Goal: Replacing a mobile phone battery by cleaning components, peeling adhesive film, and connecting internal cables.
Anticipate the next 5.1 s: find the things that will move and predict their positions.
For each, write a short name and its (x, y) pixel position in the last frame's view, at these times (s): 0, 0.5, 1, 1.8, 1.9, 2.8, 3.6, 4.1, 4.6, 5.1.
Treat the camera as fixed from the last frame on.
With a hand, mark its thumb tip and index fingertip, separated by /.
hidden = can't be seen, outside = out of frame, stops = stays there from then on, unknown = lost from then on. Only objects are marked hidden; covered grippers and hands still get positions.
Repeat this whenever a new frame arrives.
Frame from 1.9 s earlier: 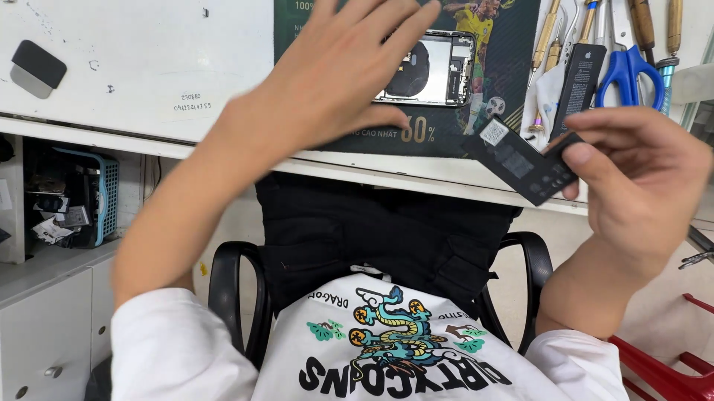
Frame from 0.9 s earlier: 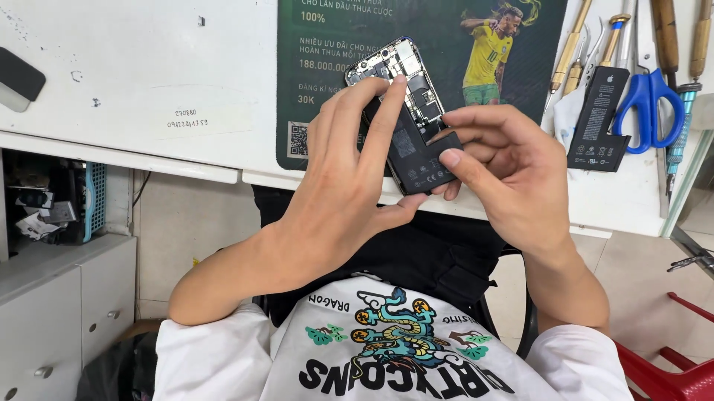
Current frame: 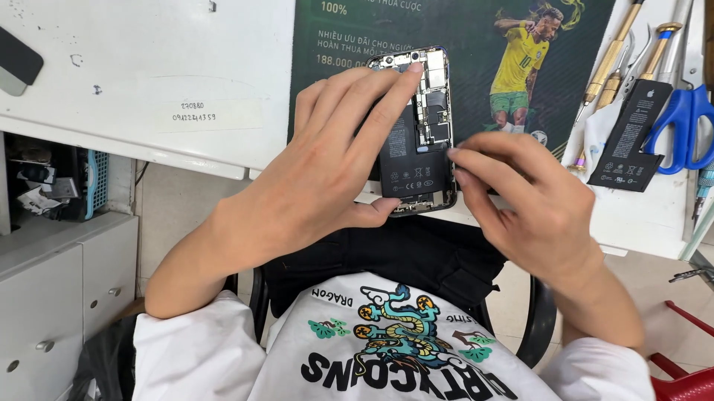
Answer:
black L-shaped battery with QR sticker: (402, 147) (400, 145) (399, 147) (399, 149) (398, 145) (393, 139) stops
open phone body: (413, 131) (409, 134) (408, 133) (408, 134) (406, 133) (398, 130) stops
left hand: (398, 207)/(418, 76) (403, 204)/(408, 70) (404, 208)/(414, 79) (399, 200)/(399, 112) (401, 201)/(396, 111) (398, 203)/(375, 102) (389, 188)/(394, 121) (393, 186)/(395, 112) (399, 192)/(386, 116) (378, 151)/(373, 118)
right hand: (464, 166)/(456, 156) (451, 142)/(427, 129) (451, 139)/(426, 129) (455, 135)/(427, 125) (453, 133)/(428, 124) (443, 141)/(413, 125) (439, 141)/(410, 126) (439, 141)/(413, 125) (428, 147)/(414, 125) (424, 148)/(413, 128)

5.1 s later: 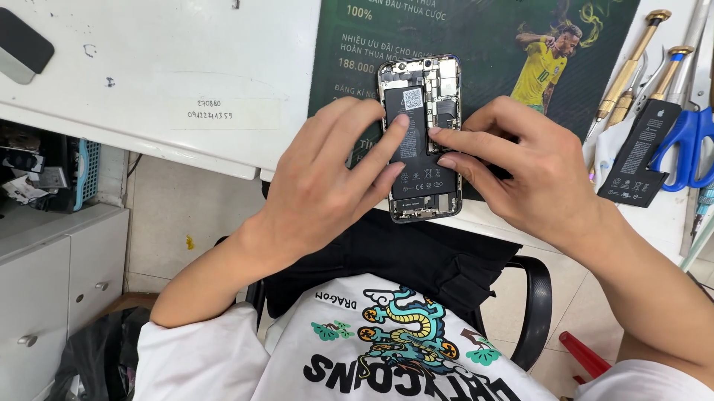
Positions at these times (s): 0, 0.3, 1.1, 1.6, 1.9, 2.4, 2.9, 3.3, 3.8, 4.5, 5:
black L-shaped battery with QR sticker: (411, 145) (412, 143) (410, 141) (430, 169) (436, 208) (444, 222) (437, 222) (441, 224) (438, 238) (437, 263) (434, 269)
open phone body: (419, 138) (420, 137) (420, 136) (443, 153) (457, 196) (462, 217) (453, 220) (456, 217) (454, 219) (450, 244) (442, 251)
left hand: (401, 155)/(398, 121) (405, 154)/(395, 123) (408, 128)/(364, 76) (419, 147)/(396, 89) (443, 196)/(431, 143) (464, 237)/(448, 172) (464, 238)/(456, 164) (457, 240)/(459, 129) (450, 238)/(465, 154) (432, 350)/(488, 198) (441, 353)/(462, 198)
right hand: (443, 153)/(433, 132) (435, 166)/(435, 129) (423, 194)/(484, 102) (400, 195)/(504, 151) (425, 232)/(523, 160) (447, 239)/(497, 164) (456, 246)/(491, 167) (440, 254)/(497, 159) (458, 254)/(488, 166) (478, 252)/(543, 164) (460, 244)/(467, 245)

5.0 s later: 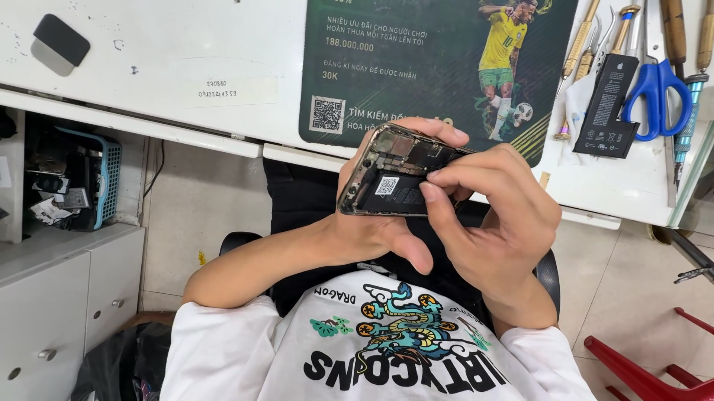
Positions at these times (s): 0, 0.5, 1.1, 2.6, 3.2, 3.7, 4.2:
black L-shaped battery with QR sticker: (406, 193) (404, 195) (399, 210) (445, 107) (441, 94) (422, 114) (422, 114)
open phone body: (411, 174) (410, 180) (406, 195) (453, 95) (448, 82) (424, 100) (424, 100)
black phone screen panel: hidden hidden hidden hidden hidden (456, 7) outside
left hand: (417, 265)/(426, 132) (418, 273)/(422, 131) (425, 290)/(421, 152) (344, 114)/(320, 45) unknown
right hand: (431, 178)/(438, 179) (427, 180)/(432, 179) (426, 187)/(433, 193) (455, 147)/(489, 46) (460, 132)/(470, 31) unknown

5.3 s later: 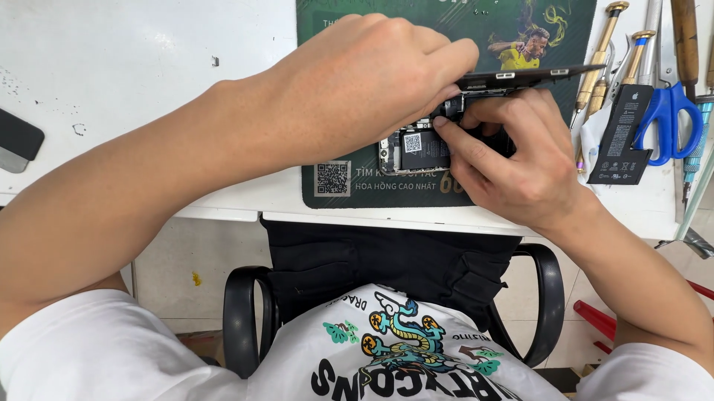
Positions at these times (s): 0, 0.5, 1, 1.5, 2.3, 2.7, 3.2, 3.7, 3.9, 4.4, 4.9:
black phone screen panel: (508, 79) (506, 86) (504, 87) (501, 86) (501, 76) (500, 81) (500, 85) (498, 96) (499, 93) (498, 94) (493, 100)
left hand: (442, 86)/(420, 80) (404, 84)/(423, 89) (396, 83)/(423, 89) (399, 99)/(473, 68) (396, 102)/(438, 86) (378, 103)/(464, 67) (371, 105)/(480, 57) (378, 103)/(476, 59) (350, 110)/(484, 56) (386, 109)/(476, 54) (402, 107)/(472, 58)
right hand: (460, 128)/(439, 122) (452, 132)/(437, 120) (459, 127)/(434, 121) (428, 118)/(437, 131) (423, 115)/(424, 110) (423, 114)/(421, 116) (426, 117)/(424, 114) (432, 113)/(423, 121) (438, 111)/(419, 123) (426, 123)/(429, 130) (447, 115)/(422, 119)

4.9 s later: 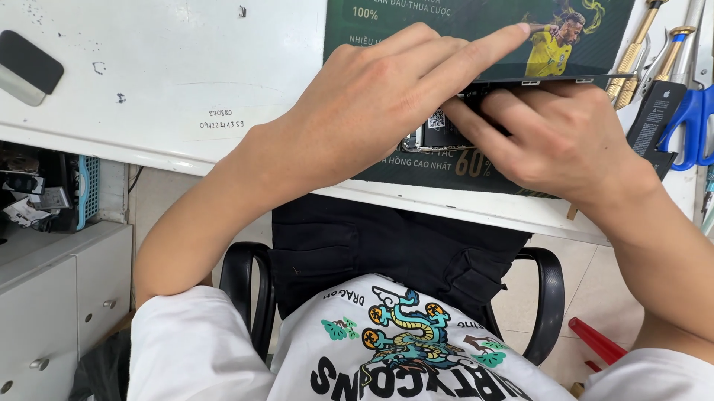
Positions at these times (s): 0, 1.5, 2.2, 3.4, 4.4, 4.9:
left hand: (431, 83)/(513, 32) (441, 86)/(512, 29) (435, 80)/(486, 62) (446, 57)/(466, 79) (448, 59)/(472, 75) (444, 56)/(471, 77)
right hand: (475, 99)/(448, 101) (501, 115)/(479, 103) (523, 114)/(496, 103) (501, 117)/(482, 107) (504, 110)/(483, 110) (498, 111)/(476, 103)

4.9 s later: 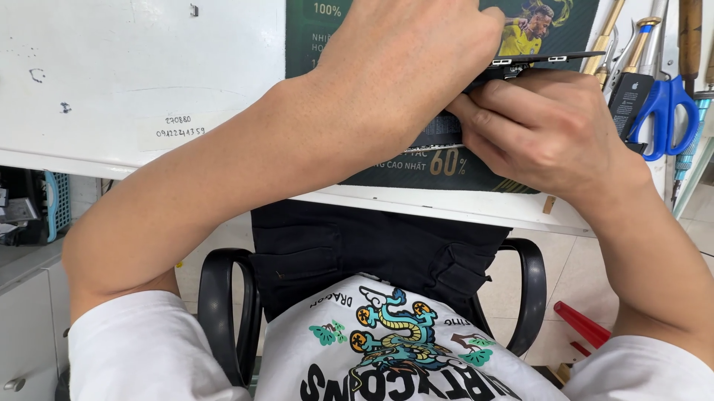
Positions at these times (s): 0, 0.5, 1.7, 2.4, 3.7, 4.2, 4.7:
open phone body: (447, 123) (447, 123) (447, 123) (460, 130) (406, 125) (406, 130) (416, 129)
black phone screen panel: (504, 62) (504, 63) (472, 98) (478, 116) (441, 113) (442, 116) (455, 115)
left hand: (412, 48)/(439, 70) (407, 53)/(440, 74) (470, 133)/(462, 59) (438, 149)/(466, 65) (356, 158)/(337, 103) (381, 188)/(365, 106) (377, 166)/(362, 125)
right hand: (469, 105)/(446, 97) (464, 113)/(444, 102) (552, 137)/(539, 116) (470, 159)/(478, 71) (425, 161)/(425, 66) (429, 154)/(441, 66) (437, 150)/(454, 69)

